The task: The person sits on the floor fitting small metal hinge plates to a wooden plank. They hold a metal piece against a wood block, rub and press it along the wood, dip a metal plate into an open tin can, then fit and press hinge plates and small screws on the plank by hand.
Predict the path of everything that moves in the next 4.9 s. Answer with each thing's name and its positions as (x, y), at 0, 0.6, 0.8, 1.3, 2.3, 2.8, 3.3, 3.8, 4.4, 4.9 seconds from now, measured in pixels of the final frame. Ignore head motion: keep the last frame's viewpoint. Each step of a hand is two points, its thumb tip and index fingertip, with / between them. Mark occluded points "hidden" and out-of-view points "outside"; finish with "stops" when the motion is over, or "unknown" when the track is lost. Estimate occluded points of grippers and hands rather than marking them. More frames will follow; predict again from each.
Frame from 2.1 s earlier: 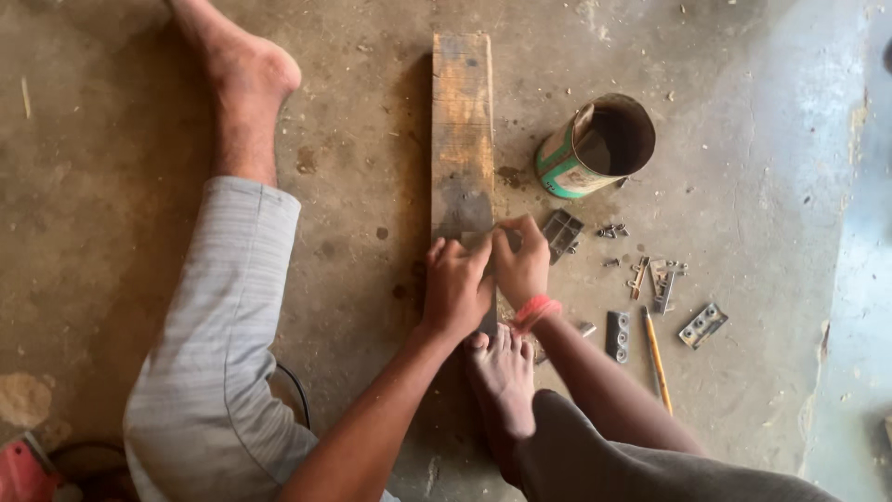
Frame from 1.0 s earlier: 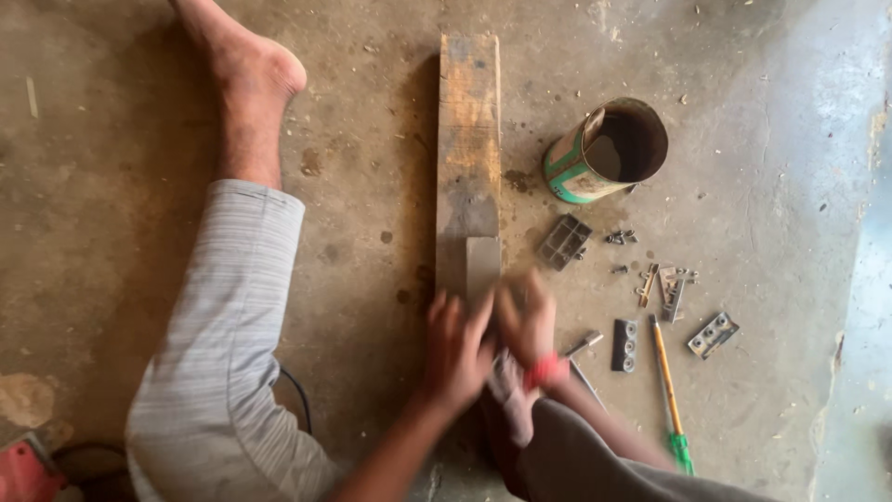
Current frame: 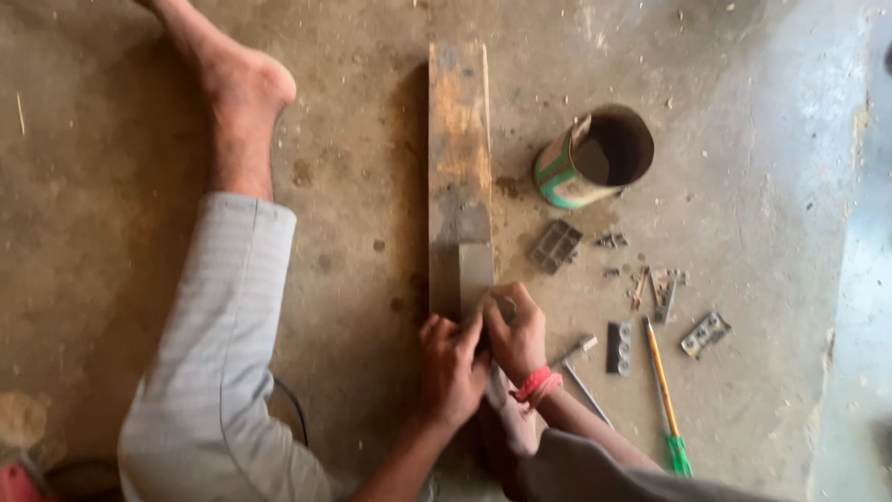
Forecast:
dark metal plate with bright blade edge: (493, 315) (493, 262) (493, 272) (497, 270) (509, 256) (667, 187) (593, 152) (642, 144) (639, 168) (692, 151)
left hand: (489, 349)/(480, 302) (485, 294)/(482, 253) (491, 299)/(485, 254) (498, 303)/(492, 256) (513, 273)/(505, 224) (475, 304)/(457, 271) (483, 312)/(468, 282) (549, 194)/(541, 225) (627, 142)/(622, 154) (613, 167)/(605, 172)
right hand: (490, 294)/(493, 285) (497, 244)/(503, 242) (495, 250)/(499, 245) (500, 248)/(506, 246) (511, 225)/(514, 217) (685, 175)/(694, 163) (605, 154)/(607, 152) (659, 128)/(654, 116) (666, 152)/(641, 144) (707, 146)/(722, 123)

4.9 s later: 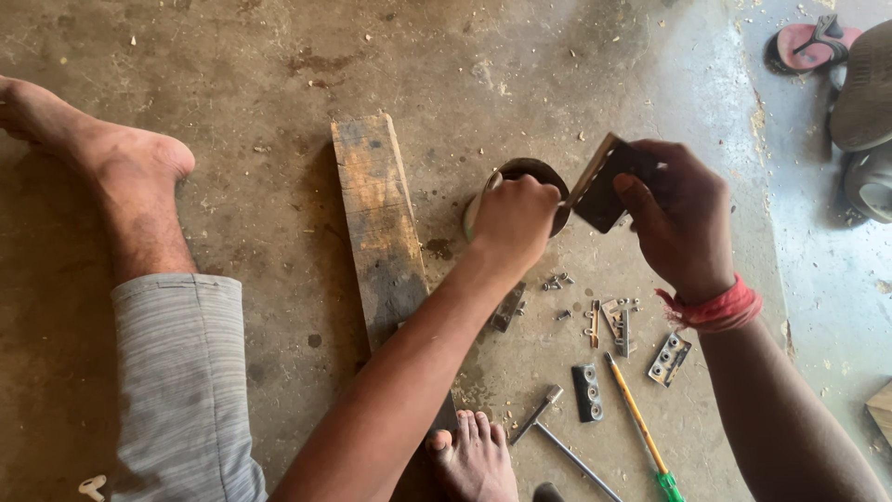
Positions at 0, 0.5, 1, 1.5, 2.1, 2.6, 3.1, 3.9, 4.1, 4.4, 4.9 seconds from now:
dark metal plate with bright blade edge: (609, 184) (654, 152) (475, 293) (442, 390) (440, 410) (442, 408) (452, 387) (468, 436) (444, 399) (462, 372) (514, 200)
left hand: (544, 203)/(538, 209) (536, 205)/(537, 206) (423, 348)/(410, 333) (431, 391)/(430, 392) (418, 371)/(418, 379) (424, 375)/(419, 379) (427, 409)/(422, 356) (451, 489)/(417, 381) (481, 488)/(394, 347) (371, 338)/(366, 302) (410, 334)/(412, 322)
right hand: (621, 178)/(631, 152) (656, 160)/(693, 125) (474, 300)/(480, 266) (457, 373)/(434, 354) (449, 391)/(430, 376) (453, 391)/(433, 370) (468, 372)/(449, 347) (474, 432)/(513, 432) (466, 410)/(501, 415) (470, 379)/(508, 376) (526, 197)/(539, 194)

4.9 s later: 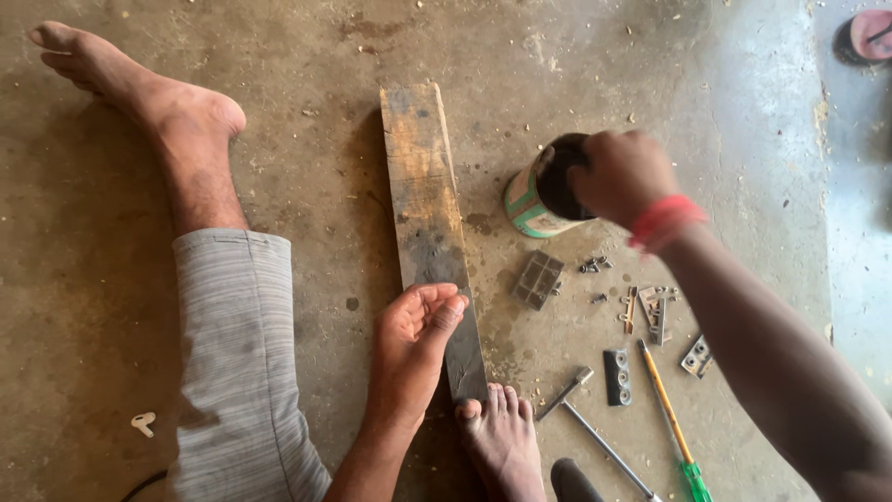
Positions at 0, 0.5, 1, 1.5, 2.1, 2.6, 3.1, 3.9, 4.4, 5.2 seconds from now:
dark metal plate with bright blade edge: (563, 176) (633, 152) (619, 159) (686, 166) (484, 293) (486, 377) (497, 359) (553, 343) (567, 345) (572, 357)
left hand: (458, 299)/(458, 289) (551, 180)/(541, 190) (551, 176)/(547, 191) (527, 216)/(519, 223) (481, 345)/(412, 264) (522, 429)/(453, 303) (507, 424)/(493, 288) (543, 398)/(516, 360) (548, 419)/(518, 389) (565, 396)/(558, 381)
right hand: (577, 172)/(590, 170) (643, 164)/(673, 137) (634, 174)/(662, 147) (656, 166)/(668, 150) (491, 313)/(504, 290) (485, 436)/(524, 382) (524, 356)/(497, 294) (571, 364)/(564, 290) (576, 374)/(562, 292) (580, 392)/(568, 304)

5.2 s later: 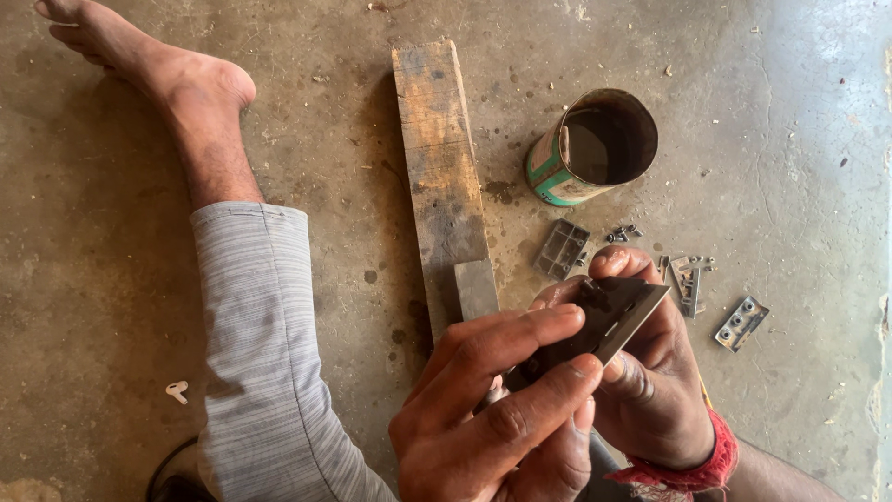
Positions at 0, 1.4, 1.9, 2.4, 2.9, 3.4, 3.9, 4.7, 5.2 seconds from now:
dark metal plate with bright blade edge: (606, 328) (591, 347) (594, 352) (581, 355) (557, 342) (570, 335) (568, 333) (569, 354) (570, 367)
left hand: (600, 369)/(594, 353) (650, 444)/(609, 385) (644, 441)/(614, 404) (641, 453)/(580, 378) (554, 386)/(536, 333) (550, 394)/(537, 341) (547, 423)/(527, 374) (595, 461)/(567, 401) (628, 457)/(586, 395)
right hand: (614, 365)/(601, 273) (638, 368)/(554, 260) (640, 373)/(557, 260) (603, 376)/(567, 262) (576, 382)/(564, 269) (589, 352)/(579, 251) (597, 332)/(562, 251) (599, 347)/(552, 262) (605, 364)/(530, 287)

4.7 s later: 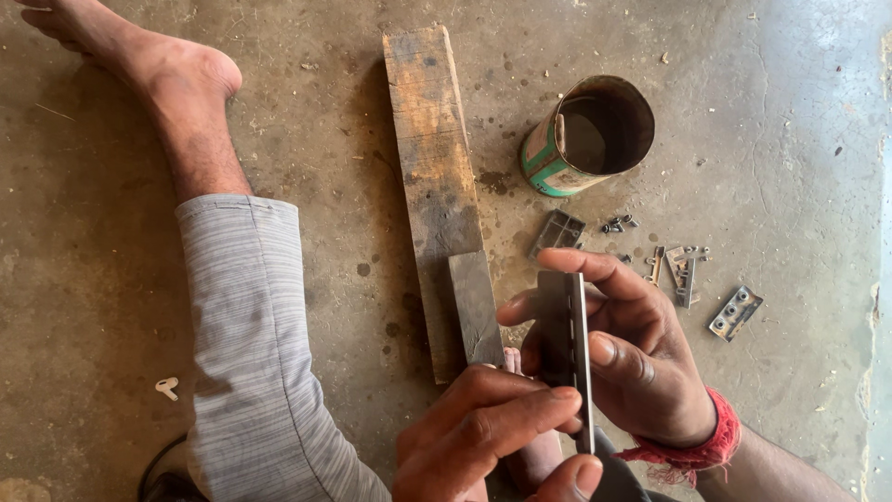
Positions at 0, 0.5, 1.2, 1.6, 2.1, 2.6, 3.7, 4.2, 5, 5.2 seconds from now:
dark metal plate with bright blade edge: (567, 349) (568, 363) (546, 393) (556, 402) (571, 408) (580, 408) (580, 410) (576, 409) (580, 413) (584, 415)
left hand: (595, 458)/(565, 398) (628, 454)/(585, 392) (566, 427)/(507, 413) (587, 429)/(528, 433) (598, 439)/(547, 443) (600, 466)/(570, 464) (609, 444)/(570, 448) (596, 442)/(552, 440) (603, 476)/(566, 466) (598, 485)/(571, 475)
right hand: (598, 341)/(550, 254) (604, 359)/(527, 281) (645, 379)/(553, 344) (590, 415)/(545, 353) (599, 420)/(544, 350) (630, 435)/(543, 354) (617, 441)/(548, 352) (611, 428)/(550, 352) (646, 422)/(566, 364) (643, 432)/(566, 367)

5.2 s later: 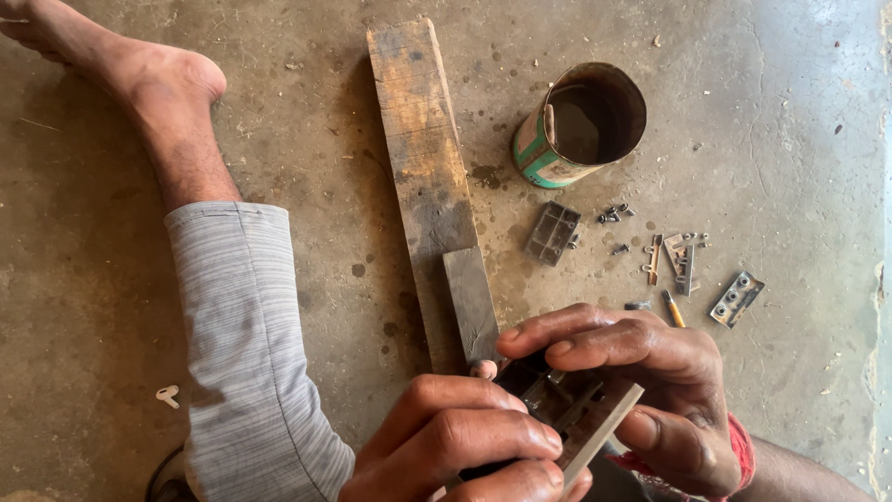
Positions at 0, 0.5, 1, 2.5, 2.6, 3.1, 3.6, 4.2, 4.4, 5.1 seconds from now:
dark metal plate with bright blade edge: (574, 416) (575, 413) (511, 339) (512, 328) (513, 328) (516, 326) (516, 326) (512, 330) (509, 329) (514, 322)
left hand: (590, 485)/(560, 479) (595, 476)/(560, 473) (469, 342)/(469, 335) (475, 298)/(489, 277) (474, 298)/(488, 277) (472, 299)/(486, 278) (472, 299)/(486, 281) (474, 301)/(488, 277) (471, 300)/(485, 276) (469, 300)/(481, 282)
right hand: (634, 431)/(556, 366) (633, 426)/(556, 362) (533, 342)/(512, 319) (510, 408)/(532, 328) (511, 409)/(533, 329) (528, 407)/(537, 331) (528, 407)/(537, 333) (509, 414)/(535, 328) (506, 413)/(529, 328) (524, 393)/(538, 324)

